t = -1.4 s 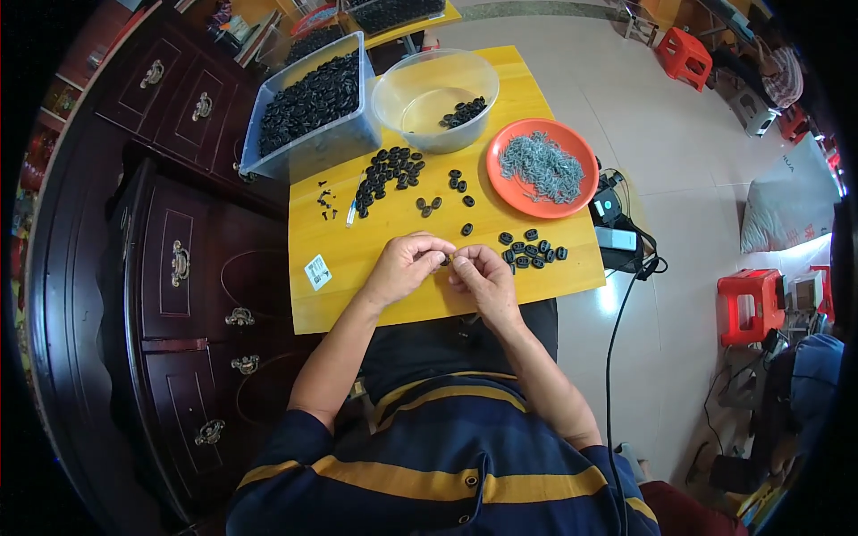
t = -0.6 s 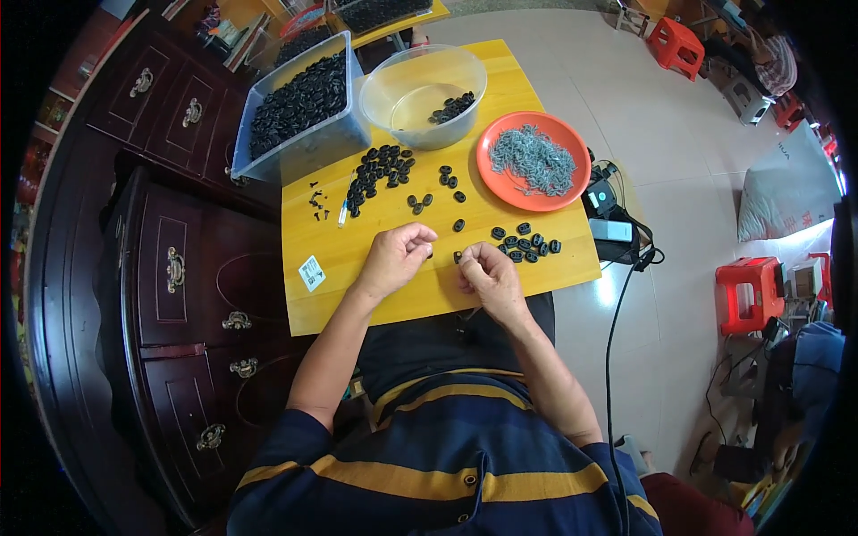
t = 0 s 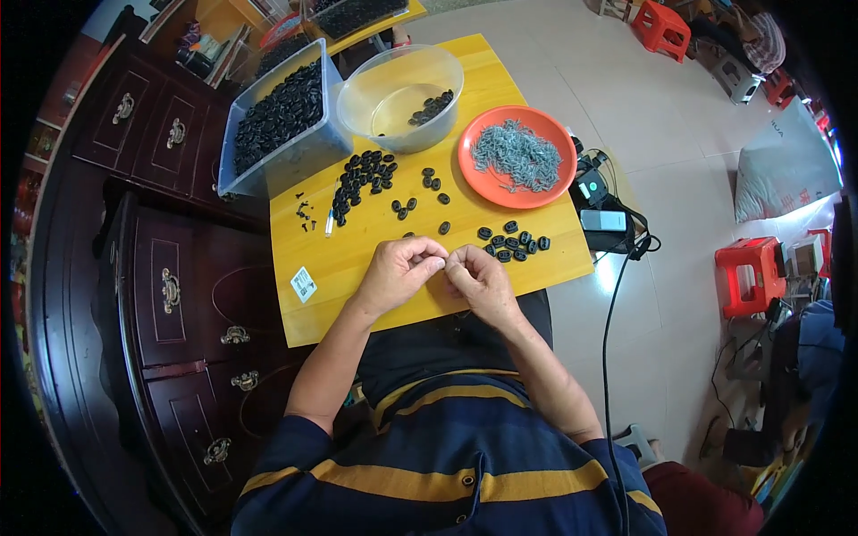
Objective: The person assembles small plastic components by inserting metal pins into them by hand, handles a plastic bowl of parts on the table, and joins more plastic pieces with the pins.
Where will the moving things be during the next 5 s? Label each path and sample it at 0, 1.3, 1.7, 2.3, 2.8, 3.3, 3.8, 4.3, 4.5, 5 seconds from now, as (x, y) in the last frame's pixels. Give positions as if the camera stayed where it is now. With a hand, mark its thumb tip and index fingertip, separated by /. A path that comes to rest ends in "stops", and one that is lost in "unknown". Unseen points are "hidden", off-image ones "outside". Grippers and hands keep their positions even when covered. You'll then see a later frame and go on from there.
small metal pin: hidden hidden hidden hidden hidden hidden (415, 254) (427, 267) (429, 269) (435, 268)
left hand: (439, 263)/(444, 257) (520, 188)/(517, 188) (525, 192)/(525, 191) (521, 215)/(516, 207) (522, 208)/(517, 206) (512, 209)/(505, 206) (414, 256)/(414, 255) (422, 272)/(423, 266) (425, 270)/(425, 261) (430, 270)/(431, 259)
right hand: (449, 261)/(449, 268) (433, 282)/(429, 281) (433, 282)/(430, 282) (433, 281)/(430, 280) (436, 283)/(433, 283) (439, 283)/(436, 281) (445, 277)/(439, 272) (449, 269)/(445, 264) (448, 271)/(448, 263) (446, 275)/(450, 265)

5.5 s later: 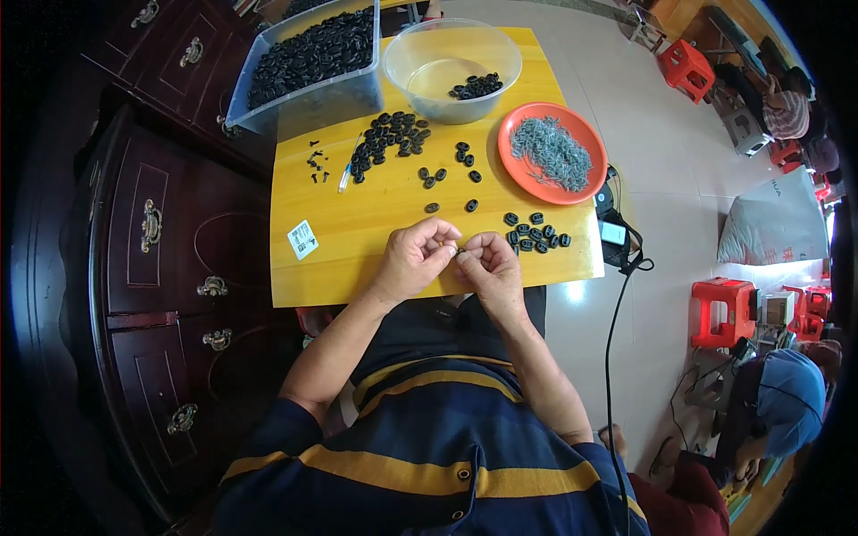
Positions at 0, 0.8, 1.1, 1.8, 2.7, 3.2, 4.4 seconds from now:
small black plastic base piece: (460, 252) (476, 257) (477, 256) (494, 249) (486, 247) (473, 254) (473, 259)
black oval plastic cap: (471, 205) (474, 206) (475, 217) (479, 247) (454, 234) (459, 245) (473, 255)
left hand: (451, 248)/(455, 238) (474, 215)/(469, 203) (470, 209)/(471, 203) (474, 249)/(481, 240) (451, 242)/(460, 231) (459, 254)/(462, 235) (471, 268)/(482, 250)
right hand: (461, 255)/(468, 247) (480, 260)/(482, 251) (482, 259)/(484, 250) (499, 250)/(499, 242) (491, 248)/(492, 241) (480, 253)/(479, 246) (481, 259)/(475, 256)

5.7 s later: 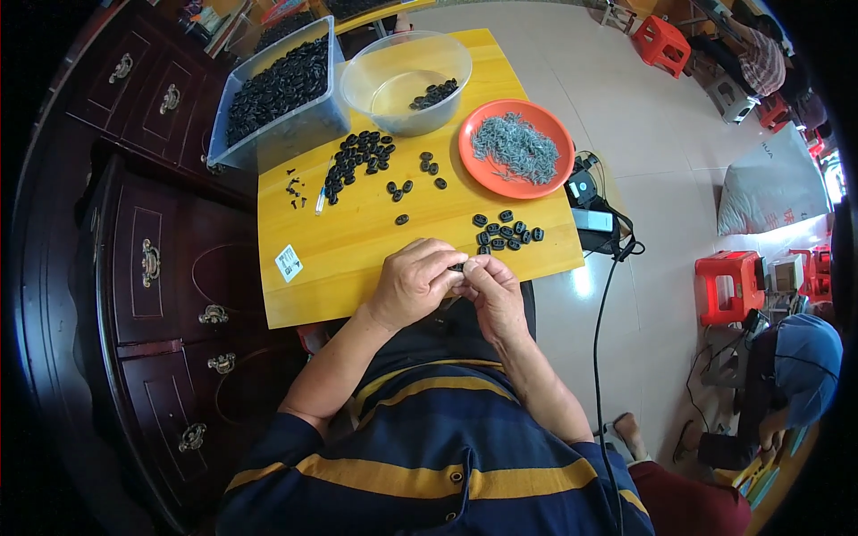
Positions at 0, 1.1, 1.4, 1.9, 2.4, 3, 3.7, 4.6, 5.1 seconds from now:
small black plastic base piece: (459, 268) (501, 298) (492, 309) hidden hidden hidden hidden hidden hidden
black oval plastic cap: (457, 267) (501, 298) (492, 309) hidden hidden hidden hidden hidden hidden
bunch of assembled black plastic pieces: (505, 233) (505, 233) (507, 233) (504, 232) (510, 233) (515, 232) (506, 305) (451, 225) (413, 172)
left hand: (455, 273)/(461, 256) (458, 263)/(467, 243) (484, 278)/(491, 237) (494, 333)/(507, 290) (498, 281)/(505, 233) (498, 343)/(515, 295) (531, 277)/(549, 231) (521, 356)/(538, 330) (365, 260)/(363, 245)
right hand: (473, 264)/(465, 267) (515, 287)/(498, 280) (519, 292)/(489, 292) (514, 275)/(484, 268) (510, 280)/(489, 274) (509, 279)/(488, 270) (519, 284)/(497, 282) (523, 303)/(506, 304) (411, 131)/(386, 135)

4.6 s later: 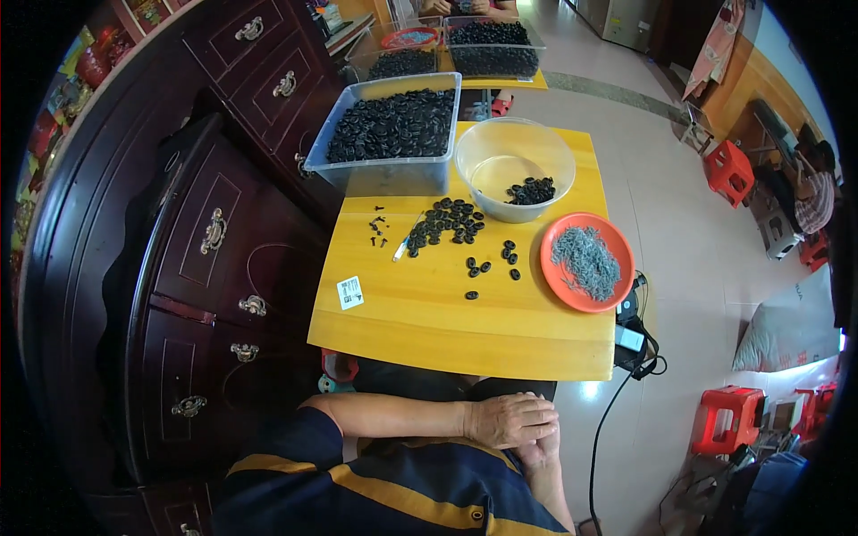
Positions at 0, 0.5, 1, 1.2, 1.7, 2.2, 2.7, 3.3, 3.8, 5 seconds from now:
clear plastic bowl: (515, 169) (515, 169) (515, 169) (515, 169) (515, 169) (515, 169) (515, 169) (528, 174) (494, 225) (476, 265)
bunch of assembled black plastic pieces: (512, 313) (497, 256) hidden hidden hidden hidden hidden hidden hidden hidden
handful of black plastic frames: (531, 192) (531, 192) (531, 192) (531, 192) (531, 192) (531, 192) (531, 192) (537, 199) (533, 245) hidden
small group of black oval caps: (493, 260) (493, 260) (493, 260) (493, 260) (493, 260) (463, 220) (460, 241) stops
left hand: (532, 441)/(555, 424) (433, 321)/(436, 307) (422, 326)/(423, 320) (433, 313)/(433, 295) (522, 346)/(533, 294) (489, 283)/(480, 235) (507, 290)/(503, 245) (487, 232)/(496, 206) (518, 242)/(530, 202) (533, 280)/(525, 278)
right hand: (546, 396)/(532, 393) (511, 223)/(489, 218) (473, 119)/(452, 122) (514, 221)/(494, 221) (560, 342)/(543, 334) (541, 309)/(528, 301) (555, 183)/(586, 178) (577, 212)/(586, 193) (561, 250)/(572, 223) (547, 267)/(557, 241)

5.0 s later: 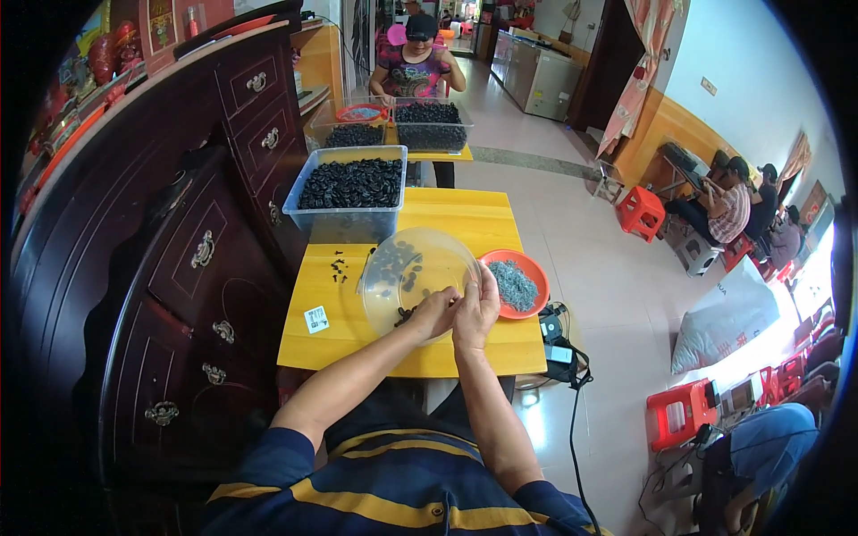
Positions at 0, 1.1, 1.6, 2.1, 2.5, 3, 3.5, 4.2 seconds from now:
clear plastic bowl: (420, 284) (420, 276) (429, 266) (455, 218) (450, 207) (454, 216) stops
handful of black plastic frames: hidden hidden (448, 279) (407, 303) (414, 311) (422, 320) (429, 327) (433, 324)
left hand: (464, 303)/(456, 305) (462, 282)/(475, 289) (460, 261)/(451, 275) (429, 297)/(423, 308) (449, 328)/(438, 325) (445, 334)/(443, 324) (423, 341)/(424, 312) (423, 325)/(429, 316)
right hand: (473, 282)/(479, 263) (465, 280)/(473, 260) (482, 272)/(489, 254) (504, 227)/(510, 214) (495, 211)/(501, 200) (495, 217)/(502, 208) (499, 228)/(507, 223) (453, 326)/(454, 318)

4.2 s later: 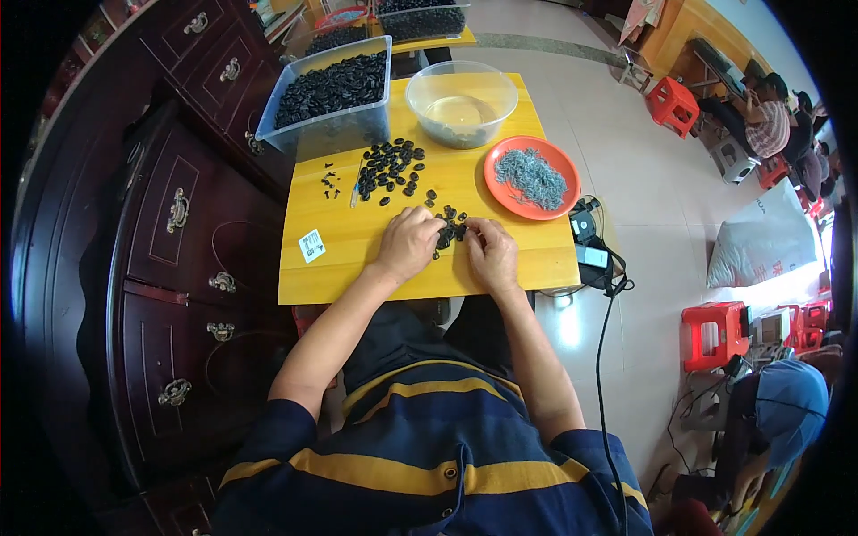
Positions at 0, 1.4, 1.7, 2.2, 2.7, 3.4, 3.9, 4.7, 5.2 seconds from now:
left hand: (436, 233)/(442, 222) (444, 217)/(449, 207) (429, 205)/(430, 200) (405, 196)/(409, 193) (399, 252)/(397, 243) (391, 245)/(392, 241) (390, 244)/(392, 240) (424, 222)/(423, 217) (417, 227)/(417, 229)
right hand: (472, 232)/(472, 223) (235, 367)/(217, 374) (217, 518)/(159, 510) (226, 529)/(203, 525) (430, 224)/(430, 218) (436, 216)/(440, 213) (441, 213)/(445, 205) (431, 217)/(434, 222) (425, 227)/(430, 224)

